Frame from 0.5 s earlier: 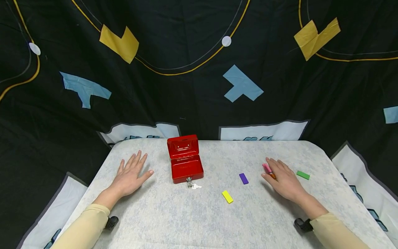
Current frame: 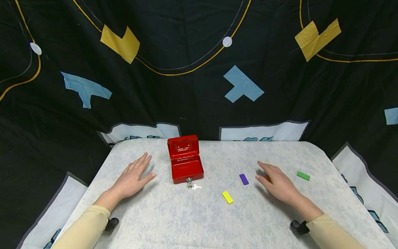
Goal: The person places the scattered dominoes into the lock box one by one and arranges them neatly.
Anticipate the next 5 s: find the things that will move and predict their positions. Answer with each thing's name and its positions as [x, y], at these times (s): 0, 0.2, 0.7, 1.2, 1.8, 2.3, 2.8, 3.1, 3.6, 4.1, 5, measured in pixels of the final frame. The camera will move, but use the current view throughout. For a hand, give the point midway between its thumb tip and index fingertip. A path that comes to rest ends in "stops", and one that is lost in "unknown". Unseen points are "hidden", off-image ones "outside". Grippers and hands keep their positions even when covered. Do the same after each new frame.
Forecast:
left hand: [149, 164] [151, 165] [158, 167] [167, 170] [171, 176] stops
right hand: [252, 168] [247, 171] [237, 180] [230, 187] [225, 192] [224, 192] [223, 194] stops

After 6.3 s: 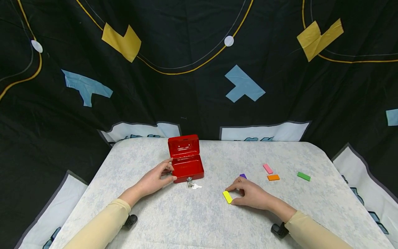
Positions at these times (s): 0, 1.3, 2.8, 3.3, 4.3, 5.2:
yellow domino: [228, 197] [228, 197] [211, 173] [203, 168] [186, 164] [178, 168]
right hand: [223, 196] [223, 196] [208, 173] [200, 168] [183, 164] [175, 168]

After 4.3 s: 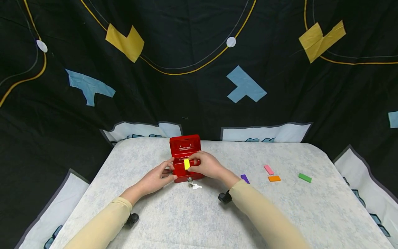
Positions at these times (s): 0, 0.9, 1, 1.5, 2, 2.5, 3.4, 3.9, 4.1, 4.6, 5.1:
yellow domino: [187, 164] [179, 168] [179, 169] stops
right hand: [184, 164] [176, 168] [176, 169] [175, 170] [175, 171] [175, 171] [175, 171] [175, 171] [175, 171] [176, 167] [192, 163]

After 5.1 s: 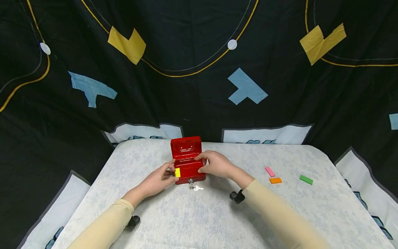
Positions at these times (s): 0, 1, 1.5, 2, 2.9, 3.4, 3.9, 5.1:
right hand: [193, 165] [238, 173] [242, 179] stops

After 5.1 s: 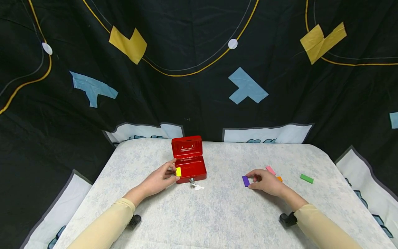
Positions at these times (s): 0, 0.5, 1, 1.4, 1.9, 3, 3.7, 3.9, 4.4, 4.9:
purple domino: [246, 181] [244, 182] [239, 177] [232, 174] [226, 173] [215, 170] [210, 169] [208, 168] [206, 167] [203, 167]
right hand: [242, 181] [240, 182] [235, 178] [229, 175] [223, 173] [212, 170] [207, 169] [206, 169] [203, 168] [201, 167]

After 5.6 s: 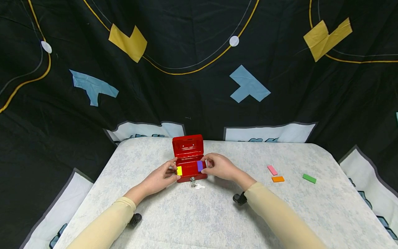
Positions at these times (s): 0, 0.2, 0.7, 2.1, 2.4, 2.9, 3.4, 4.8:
purple domino: [200, 166] [199, 165] [197, 165] [192, 163] [191, 163] [188, 165] [186, 166] [185, 170]
right hand: [197, 166] [196, 166] [194, 166] [189, 163] [188, 163] [185, 165] [183, 166] [182, 170]

